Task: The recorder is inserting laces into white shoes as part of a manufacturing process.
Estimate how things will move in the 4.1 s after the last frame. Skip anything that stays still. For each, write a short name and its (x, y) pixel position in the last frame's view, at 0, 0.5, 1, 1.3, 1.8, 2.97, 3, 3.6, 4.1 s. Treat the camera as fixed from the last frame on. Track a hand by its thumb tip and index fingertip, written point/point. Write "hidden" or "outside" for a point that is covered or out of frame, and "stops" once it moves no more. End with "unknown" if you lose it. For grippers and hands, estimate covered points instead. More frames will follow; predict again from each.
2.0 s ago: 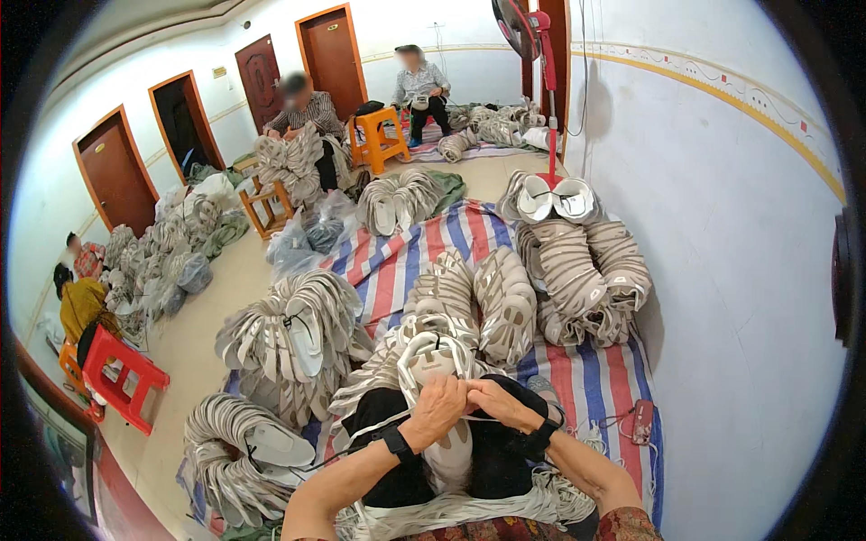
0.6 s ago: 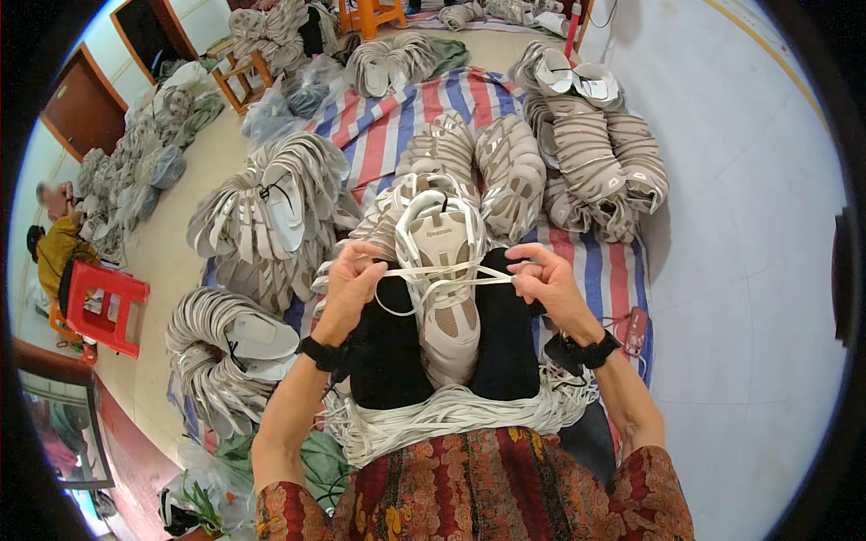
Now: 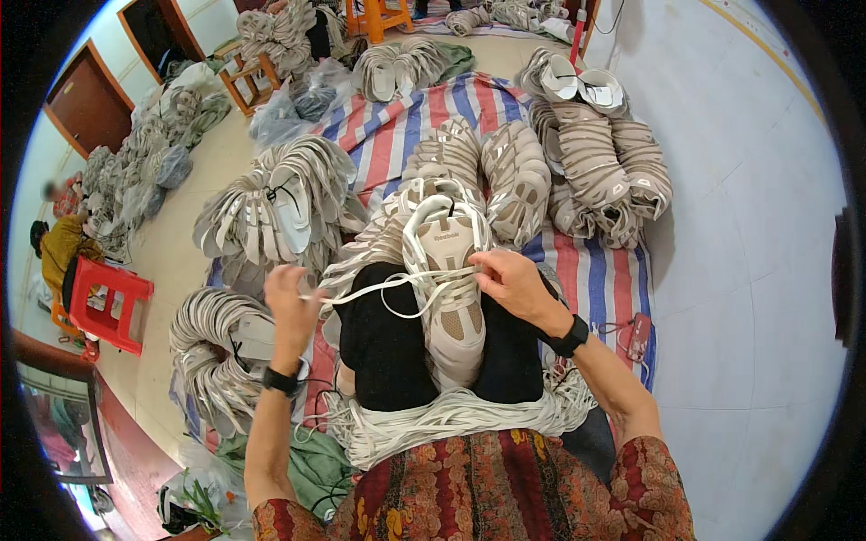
white flat shoelace: (413, 279) (466, 271) (448, 278) (455, 275) (457, 278) (449, 281) (448, 280) (456, 280) (435, 290)
left hand: (322, 293)/(308, 274) (431, 308)/(426, 299) (418, 283)/(406, 266) (417, 279)/(409, 282) (227, 355)/(226, 360) (385, 249)/(387, 240) (397, 248)/(401, 242) (464, 256)/(470, 258) (416, 281)/(419, 285)
right hand: (480, 278)/(476, 261) (595, 222)/(597, 225) (497, 268)/(501, 262) (530, 242)/(540, 251) (683, 234)/(685, 238) (492, 265)/(487, 266) (489, 265)/(484, 265) (482, 265)/(484, 264) (445, 280)/(442, 269)

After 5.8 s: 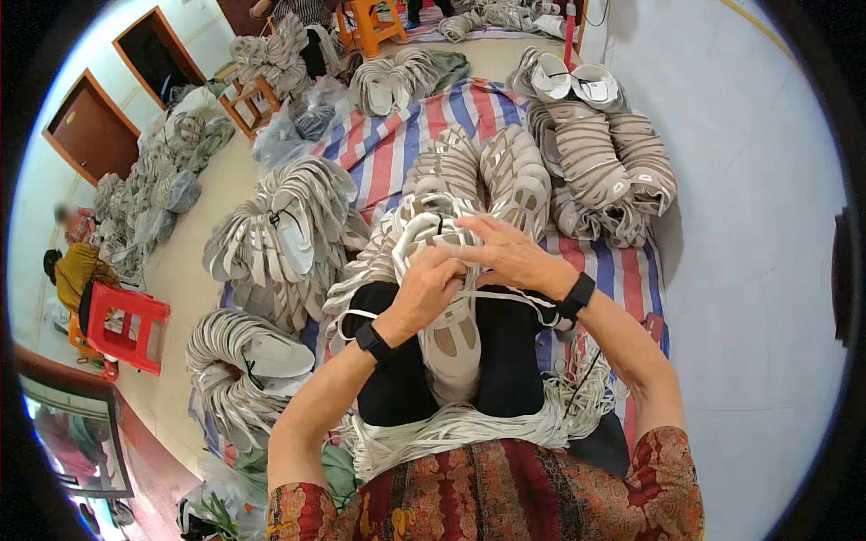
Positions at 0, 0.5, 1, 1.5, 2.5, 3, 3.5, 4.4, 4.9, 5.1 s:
white flat shoelace: (460, 293) (447, 293) (442, 301) (445, 302) (442, 302) (414, 305) (432, 302) (445, 302) stops
left hand: (457, 279)/(463, 274) (425, 282)/(422, 278) (426, 291)/(424, 288) (427, 247)/(421, 224) (424, 246)/(424, 233) (379, 264)/(377, 242) (399, 274)/(403, 271) (434, 285)/(434, 281) (432, 277)/(430, 273) (436, 276)/(433, 273)
right hand: (482, 276)/(449, 249) (474, 289)/(460, 261) (450, 290)/(451, 282) (464, 281)/(466, 275) (453, 277)/(453, 272) (422, 316)/(422, 311) (450, 293)/(465, 282) (452, 298)/(466, 295) (457, 279)/(461, 273) (452, 278)/(457, 272)

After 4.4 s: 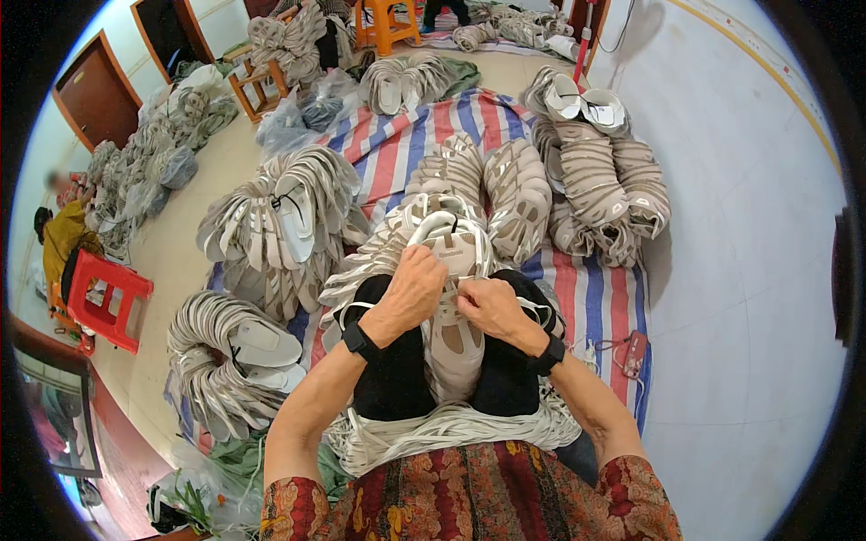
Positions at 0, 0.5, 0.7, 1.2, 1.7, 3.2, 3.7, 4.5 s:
white flat shoelace: (451, 300) (452, 299) (452, 297) (467, 288) (455, 291) (453, 288) (446, 288) (446, 291)
left hand: (441, 283)/(441, 279) (440, 274)/(440, 270) (444, 274)/(443, 270) (439, 282)/(433, 282) (434, 288)/(433, 287) (406, 280)/(403, 268) (344, 263)/(343, 257) (421, 294)/(412, 293)
right hand: (457, 297)/(471, 296) (464, 279)/(469, 273) (459, 278)/(464, 273) (514, 242)/(514, 227) (476, 261)/(477, 250) (530, 272)/(532, 270) (523, 281)/(529, 276) (468, 275)/(478, 271)

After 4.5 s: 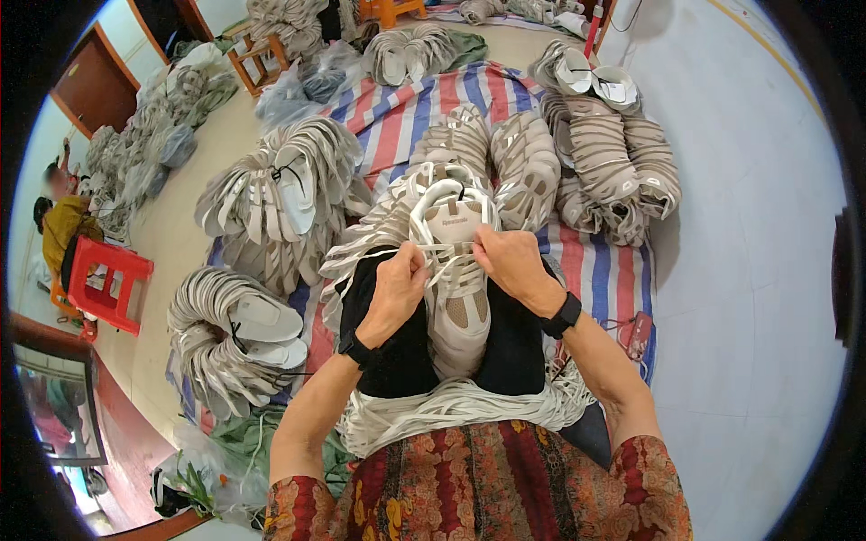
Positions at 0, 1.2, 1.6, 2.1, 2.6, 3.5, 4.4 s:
left hand: (426, 266)/(417, 266) (429, 271)/(423, 250) (431, 269)/(429, 262) (426, 269)/(423, 257) (427, 272)/(426, 261) (436, 251)/(439, 245) (453, 262)/(450, 258)
right hand: (475, 248)/(486, 243) (475, 234)/(475, 234) (475, 235)/(476, 237) (476, 236)/(474, 239) (474, 234)/(471, 235) (488, 261)/(484, 233) (488, 260)/(491, 253)

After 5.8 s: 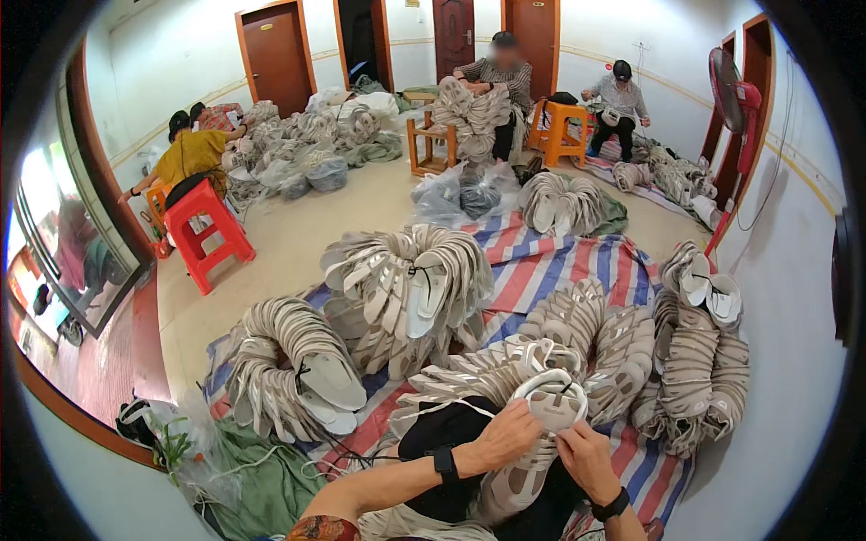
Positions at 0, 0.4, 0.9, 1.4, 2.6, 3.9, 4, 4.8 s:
left hand: (538, 432)/(536, 428) (535, 429)/(534, 424) (530, 421)/(526, 420) (530, 430)/(525, 426) (524, 429)/(526, 416) (251, 394)/(250, 393) (250, 393)/(249, 391) (497, 381)/(502, 372)
right hand: (560, 441)/(562, 438) (552, 435)/(558, 437) (556, 423)/(561, 424) (559, 429)/(558, 443) (564, 425)/(565, 438) (734, 489)/(735, 487) (732, 498)/(733, 495) (567, 434)/(562, 433)

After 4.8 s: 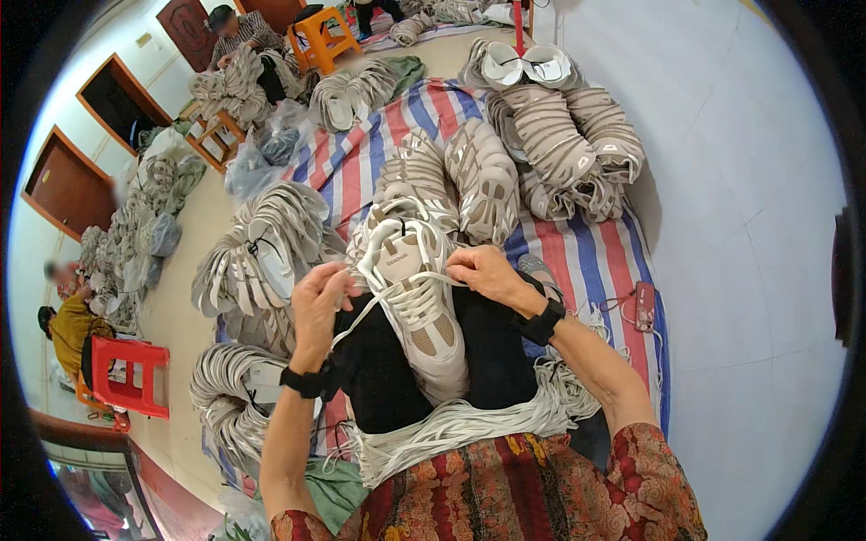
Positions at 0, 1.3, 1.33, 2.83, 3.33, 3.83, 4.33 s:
white flat shoelace: (413, 291) (413, 304) (413, 304) (412, 288) (415, 287) (428, 282) (437, 283)
left hand: (337, 273)/(341, 262) (392, 297)/(397, 303) (394, 296)/(398, 303) (376, 319)/(374, 316) (392, 308)/(389, 305) (416, 257)/(415, 251) (437, 267)/(436, 260)
right hand: (451, 268)/(449, 271) (406, 285)/(401, 278) (407, 286)/(401, 278) (443, 234)/(441, 224) (433, 258)/(420, 248) (446, 263)/(425, 237) (453, 269)/(443, 247)

